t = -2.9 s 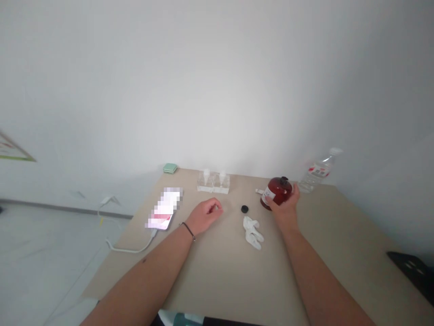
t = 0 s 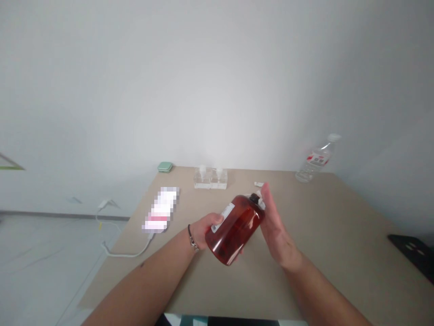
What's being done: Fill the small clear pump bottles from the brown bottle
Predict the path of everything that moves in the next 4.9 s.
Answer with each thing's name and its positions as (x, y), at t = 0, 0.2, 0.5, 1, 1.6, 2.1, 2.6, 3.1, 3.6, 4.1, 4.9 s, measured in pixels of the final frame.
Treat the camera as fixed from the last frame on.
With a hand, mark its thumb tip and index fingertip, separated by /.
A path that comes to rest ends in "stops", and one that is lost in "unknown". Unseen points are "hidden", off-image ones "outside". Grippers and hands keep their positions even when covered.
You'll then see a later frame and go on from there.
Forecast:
brown bottle: (235, 229) (236, 233) (238, 232) (249, 218) (248, 224) (240, 208) (241, 204) (239, 211) (231, 209) (229, 204) (249, 222)
crumpled white tissue: (255, 201) (252, 196) (247, 199) hidden hidden hidden hidden hidden hidden (234, 235) (237, 206)
left hand: (222, 218)/(245, 231) (227, 227)/(240, 228) (233, 232)/(244, 228) (257, 235)/(248, 205) (251, 239)/(249, 212) (252, 231)/(235, 191) (242, 219)/(228, 190) (246, 228)/(232, 195) (241, 225)/(220, 192) (242, 221)/(221, 190) (249, 241)/(247, 207)

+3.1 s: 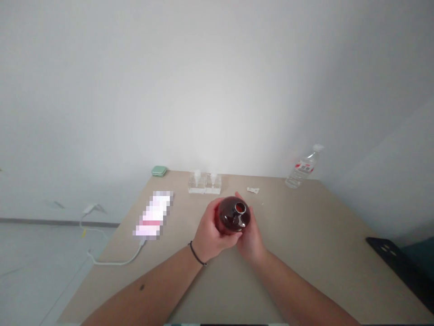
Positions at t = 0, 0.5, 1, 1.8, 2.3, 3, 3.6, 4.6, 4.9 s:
brown bottle: (233, 216) (225, 213) (223, 208) (242, 226) (235, 216) (218, 203) (206, 198) (226, 211) (227, 214)
crumpled white tissue: hidden hidden (228, 239) (231, 211) (232, 194) (232, 217) (215, 241) stops
black bottle cap: (236, 208) (236, 208) (236, 208) (236, 208) (236, 208) (236, 208) (236, 208) (252, 202) (243, 207)
left hand: (239, 232)/(226, 200) (235, 229)/(215, 197) (236, 225)/(215, 195) (242, 245)/(240, 212) (234, 229)/(229, 206) (214, 210)/(218, 192) (214, 204)/(202, 185) (231, 228)/(224, 197) (234, 233)/(225, 198)
right hand: (249, 202)/(237, 193) (248, 200)/(227, 204) (246, 201)/(225, 204) (261, 206)/(236, 194) (275, 198)/(252, 188) (261, 197)/(246, 192) (246, 201)/(243, 197) (252, 205)/(254, 196) (245, 210)/(238, 197)

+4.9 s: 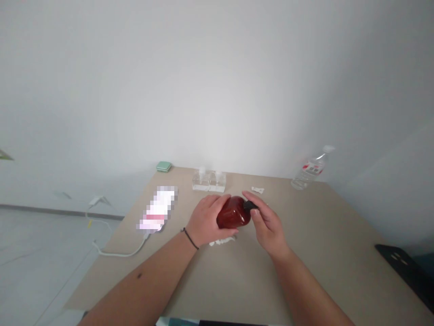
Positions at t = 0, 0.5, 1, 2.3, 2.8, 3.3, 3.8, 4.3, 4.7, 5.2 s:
brown bottle: (232, 213) (235, 217) (232, 211) (240, 238) (233, 256) (235, 249) (231, 207) (231, 199) (240, 193) (237, 178)
black bottle cap: (250, 206) (256, 212) (247, 204) (257, 213) (261, 230) (257, 217) (232, 185) (235, 183) (245, 177) (241, 164)
left hand: (239, 232)/(230, 197) (240, 236)/(234, 200) (237, 229)/(230, 196) (250, 250)/(252, 224) (227, 238)/(245, 237) unknown
right hand: (251, 209)/(244, 196) (263, 211)/(250, 203) (276, 199)/(258, 196) (263, 214)/(250, 213) (270, 234)/(253, 233) (266, 217)/(251, 218) (226, 220)/(233, 195) (229, 208)/(234, 191) (233, 201)/(242, 187) (231, 187)/(238, 182)

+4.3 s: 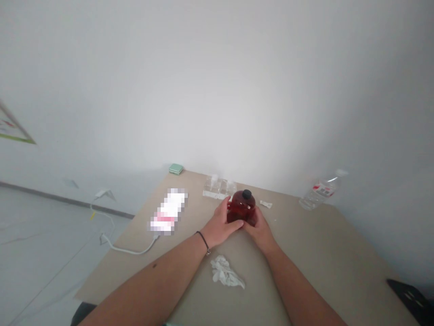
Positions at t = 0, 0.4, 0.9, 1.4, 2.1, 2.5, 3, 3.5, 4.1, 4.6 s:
brown bottle: (241, 210) (250, 205) (246, 189) stops
black bottle cap: (247, 195) (257, 191) (252, 177) stops
left hand: (241, 221)/(232, 196) (243, 229)/(241, 204) (242, 233)/(243, 213) (241, 229)/(246, 216) (166, 238)/(160, 214) (169, 237)/(163, 217) stops
right hand: (239, 219)/(244, 203) (241, 213)/(251, 200) (239, 198)/(247, 193) unknown

